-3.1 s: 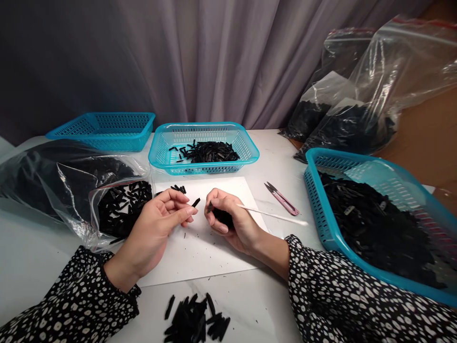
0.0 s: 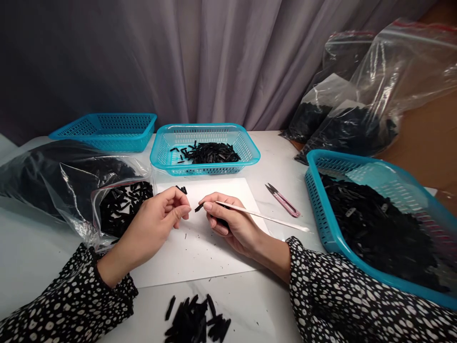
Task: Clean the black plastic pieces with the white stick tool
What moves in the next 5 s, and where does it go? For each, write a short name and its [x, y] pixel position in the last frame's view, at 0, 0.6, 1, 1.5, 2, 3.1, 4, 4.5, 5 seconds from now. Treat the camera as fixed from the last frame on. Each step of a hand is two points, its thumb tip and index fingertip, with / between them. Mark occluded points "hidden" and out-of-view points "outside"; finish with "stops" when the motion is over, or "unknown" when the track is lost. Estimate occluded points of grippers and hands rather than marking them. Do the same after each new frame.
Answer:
long white stick tool: [258, 215] [259, 217] [261, 221] [262, 223] [259, 277] [262, 223] [276, 252] [218, 251] [239, 236]
handful of black plastic pieces: hidden hidden hidden hidden hidden [132, 207] [171, 206] [175, 222] [174, 223]
left hand: [191, 203]/[188, 212] [197, 210]/[192, 206] [195, 211]/[186, 202] [192, 209]/[183, 202] [182, 202]/[183, 195] [141, 211]/[155, 209] [186, 195]/[173, 210] [187, 188]/[193, 205] [190, 195]/[189, 210]
right hand: [203, 204]/[201, 206] [204, 201]/[206, 210] [203, 205]/[207, 213] [204, 207]/[205, 212] [181, 237]/[198, 245] [214, 185]/[232, 211] [228, 199]/[243, 224] [179, 216]/[176, 210] [197, 200]/[200, 206]

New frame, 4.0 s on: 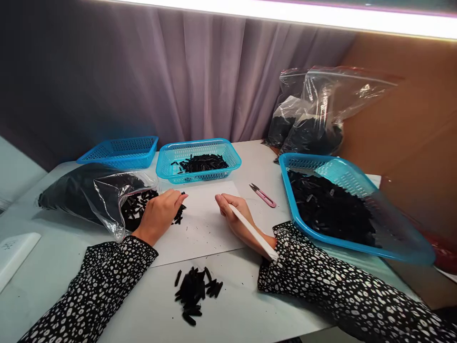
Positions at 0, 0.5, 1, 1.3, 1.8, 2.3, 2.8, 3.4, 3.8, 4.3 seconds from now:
long white stick tool: [250, 228] [211, 233] [226, 221] [230, 212] [232, 215] [231, 216] [233, 202] [232, 211] stops
handful of black plastic pieces: [176, 205] [179, 215] [179, 216] [184, 219] [181, 216] stops
left hand: [186, 197]/[178, 208] [186, 190]/[192, 203] [189, 194]/[189, 207] [186, 200]/[195, 203] [189, 199]/[190, 206] [188, 202]/[190, 198] [190, 200]/[188, 200] [187, 197]/[192, 195] [186, 197]/[188, 201] [188, 201]/[191, 197]
right hand: [215, 195]/[228, 213] [182, 210]/[180, 208] [194, 198]/[198, 204] [196, 194]/[202, 204] [195, 196]/[203, 204] [194, 198]/[195, 200] [199, 194]/[200, 200] [195, 196]/[202, 206] [195, 198]/[194, 199] [195, 199]/[194, 199]

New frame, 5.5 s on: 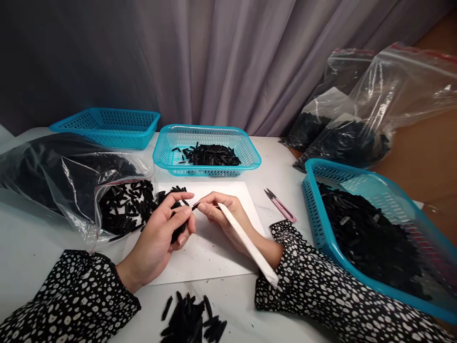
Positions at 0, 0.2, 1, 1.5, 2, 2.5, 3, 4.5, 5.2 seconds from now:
long white stick tool: [246, 241] [252, 238] [258, 233] [242, 253] [218, 172] [263, 272] [258, 276] [271, 227] [243, 219]
handful of black plastic pieces: [179, 227] [175, 225] [174, 221] [173, 215] [172, 219] [176, 223] [178, 226] [178, 225] [172, 219]
left hand: [195, 203]/[195, 199] [189, 199]/[192, 205] [192, 202]/[188, 201] [196, 204]/[191, 218] [194, 206]/[186, 223] [198, 212]/[189, 229] [200, 216]/[191, 232] [200, 215]/[191, 232] [181, 198]/[188, 195]
right hand: [196, 204]/[199, 211] [199, 204]/[198, 207] [201, 203]/[197, 204] [196, 207]/[194, 209] [211, 143]/[209, 141] [209, 228]/[208, 229] [210, 230]/[208, 238] [218, 201]/[218, 203] [205, 182]/[208, 196]

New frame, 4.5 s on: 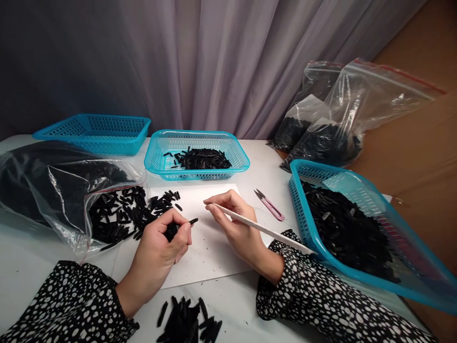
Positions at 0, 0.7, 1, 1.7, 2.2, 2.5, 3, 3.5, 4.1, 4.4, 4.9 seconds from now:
long white stick tool: [260, 228] [234, 221] [238, 215] [237, 214] [230, 243] [233, 240] [234, 229] [237, 225] [238, 227] [242, 221] [243, 218]
handful of black plastic pieces: [171, 231] [166, 225] [170, 221] [163, 216] [162, 222] [163, 221] [162, 217] [162, 219] [165, 220] [169, 225] [168, 226]
left hand: [192, 220]/[184, 237] [174, 204]/[181, 200] [187, 205]/[180, 202] [189, 206]/[177, 209] [182, 202]/[178, 209] [182, 203]/[179, 202] [184, 204]/[179, 209] [185, 207]/[177, 215] [188, 206]/[184, 218] [182, 204]/[182, 199] [186, 206]/[188, 198]
right hand: [210, 205]/[210, 207] [196, 188]/[201, 200] [199, 189]/[202, 203] [195, 199]/[194, 206] [192, 208]/[189, 207] [194, 206]/[190, 205] [196, 202]/[192, 200] [198, 201]/[194, 199] [190, 206]/[196, 214] [195, 203]/[196, 209] [200, 202]/[198, 205]

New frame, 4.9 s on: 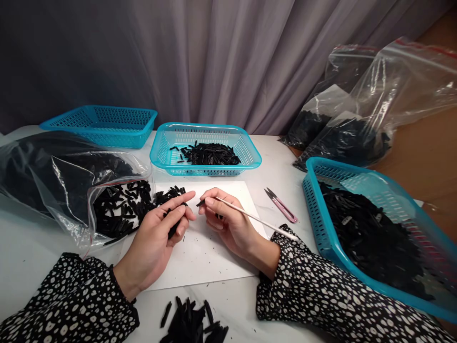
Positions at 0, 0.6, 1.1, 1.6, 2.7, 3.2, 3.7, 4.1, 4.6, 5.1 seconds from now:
long white stick tool: [255, 218] [249, 233] [254, 227] [263, 213] [254, 226] [245, 243] [257, 221] [254, 218] [251, 228] [252, 222]
handful of black plastic pieces: [173, 223] [171, 217] [171, 225] [172, 225] [173, 225] [183, 229] [175, 224] [177, 222] [175, 220] [173, 226]
left hand: [193, 203]/[194, 194] [193, 204]/[193, 199] [189, 204]/[190, 195] [193, 207]/[196, 196] [183, 198]/[195, 202] [198, 205]/[198, 191] [195, 206]/[191, 203] [194, 201]/[192, 203] [197, 206]/[194, 208] [186, 199]/[191, 208]
right hand: [207, 199]/[205, 202] [196, 204]/[201, 217] [200, 200]/[194, 202] [207, 193]/[206, 208] [202, 201]/[197, 204] [193, 208]/[195, 218] [204, 197]/[197, 200] [203, 200]/[195, 198] [199, 201]/[201, 217] [198, 202]/[205, 212]

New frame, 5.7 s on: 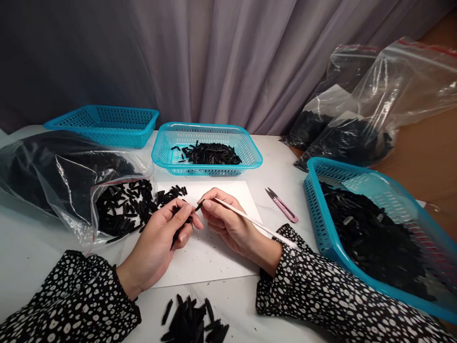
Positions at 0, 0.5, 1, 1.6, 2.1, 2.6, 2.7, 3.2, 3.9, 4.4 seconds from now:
long white stick tool: [253, 221] [253, 225] [255, 218] [250, 231] [252, 231] [253, 224] [268, 214] [253, 228] [253, 226] [248, 233]
handful of black plastic pieces: [179, 224] [175, 216] [178, 221] [171, 215] [171, 226] [170, 220] [170, 216] [173, 228] [172, 219] [176, 223]
small bunch of black plastic pieces: hidden hidden hidden hidden [218, 222] [220, 219] [218, 212] [216, 221] [217, 220] hidden
left hand: [196, 202]/[194, 217] [198, 206]/[195, 216] [196, 200]/[189, 214] [192, 198]/[192, 206] [188, 198]/[189, 205] [194, 201]/[185, 206] [195, 202]/[185, 210] [194, 204]/[190, 206] [191, 198]/[184, 214] [195, 204]/[188, 209]
right hand: [203, 202]/[205, 208] [199, 203]/[195, 208] [204, 197]/[196, 201] [197, 204]/[199, 216] [201, 201]/[198, 206] [206, 198]/[204, 203] [211, 195]/[209, 204] [200, 200]/[203, 211] [202, 200]/[195, 198] [196, 204]/[198, 216]

